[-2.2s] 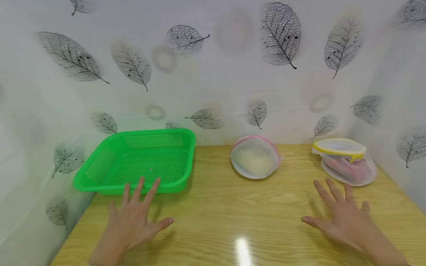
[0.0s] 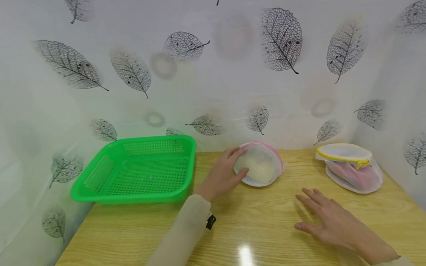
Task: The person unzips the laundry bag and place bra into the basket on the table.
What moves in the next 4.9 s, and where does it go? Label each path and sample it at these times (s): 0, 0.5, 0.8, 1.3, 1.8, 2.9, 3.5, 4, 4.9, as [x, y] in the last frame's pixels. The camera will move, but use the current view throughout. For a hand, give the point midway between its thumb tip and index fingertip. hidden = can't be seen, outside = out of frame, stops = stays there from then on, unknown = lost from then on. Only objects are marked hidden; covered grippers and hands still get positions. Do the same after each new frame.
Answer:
white mesh laundry bag with pink zipper: [258, 164] [260, 164] [260, 166] [256, 176] [256, 195] [254, 196] stops
left hand: [247, 160] [250, 145] [252, 149] [247, 157] [248, 171] [262, 197] [261, 199] [264, 200] [264, 201]
right hand: [295, 211] [293, 210] [293, 209] [295, 198] [273, 182] [274, 198] [274, 215] [276, 213] [284, 213]

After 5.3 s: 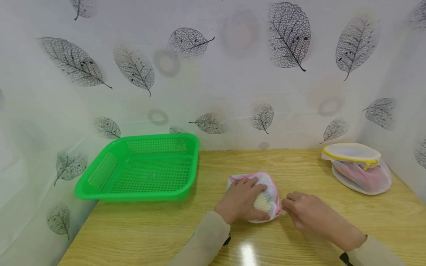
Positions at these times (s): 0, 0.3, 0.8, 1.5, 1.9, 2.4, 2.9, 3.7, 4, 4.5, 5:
white mesh laundry bag with pink zipper: [257, 197] [257, 196] [258, 190] [261, 181] [260, 181] [260, 181] [260, 181] [261, 181] [262, 181] [263, 183] [265, 183]
left hand: [268, 202] [268, 201] [268, 198] [260, 205] [258, 205] [251, 202] [257, 202] [257, 202] [256, 202] [250, 202] [255, 199]
right hand: [287, 211] [287, 209] [277, 216] [271, 208] [272, 208] [273, 207] [269, 207] [270, 206] [271, 205] [279, 202] [278, 206]

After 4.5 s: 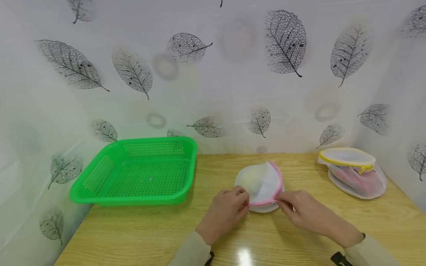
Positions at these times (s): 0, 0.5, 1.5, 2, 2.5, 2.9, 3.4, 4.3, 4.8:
left hand: [247, 206] [252, 204] [258, 202] [259, 203] [258, 203] [259, 204] [257, 205] [262, 201] [264, 201]

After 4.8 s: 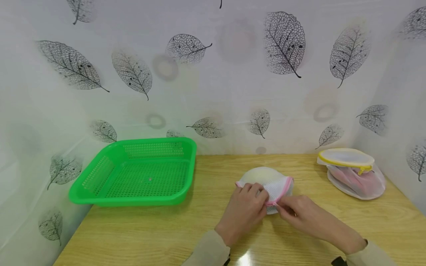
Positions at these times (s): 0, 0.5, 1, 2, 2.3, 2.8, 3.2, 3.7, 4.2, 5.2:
left hand: [263, 202] [266, 203] [267, 205] [268, 207] [268, 208] [267, 211] [267, 212] [263, 214] [261, 205] [266, 208]
right hand: [280, 213] [279, 211] [282, 210] [285, 204] [289, 203] [290, 201] [290, 200] [290, 198] [283, 210] [284, 208]

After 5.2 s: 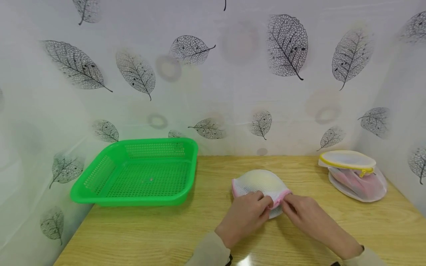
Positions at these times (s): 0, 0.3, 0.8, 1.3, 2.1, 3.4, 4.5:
white mesh laundry bag with pink zipper: [261, 192] [260, 192] [258, 192] [258, 192] [257, 192] [253, 191] [252, 191]

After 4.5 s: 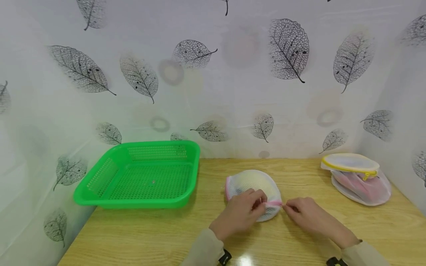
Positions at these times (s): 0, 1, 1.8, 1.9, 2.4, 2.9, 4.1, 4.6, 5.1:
yellow bra with black straps: hidden hidden [257, 202] [259, 202] [257, 191] [255, 191] [256, 188] [256, 187] [261, 187]
left hand: [266, 206] [241, 187] [253, 204] [253, 204] [241, 202] [238, 203] [244, 215] [242, 213] [232, 212]
right hand: [288, 212] [278, 194] [272, 191] [272, 192] [281, 191] [255, 199] [261, 199] [260, 203] [267, 192]

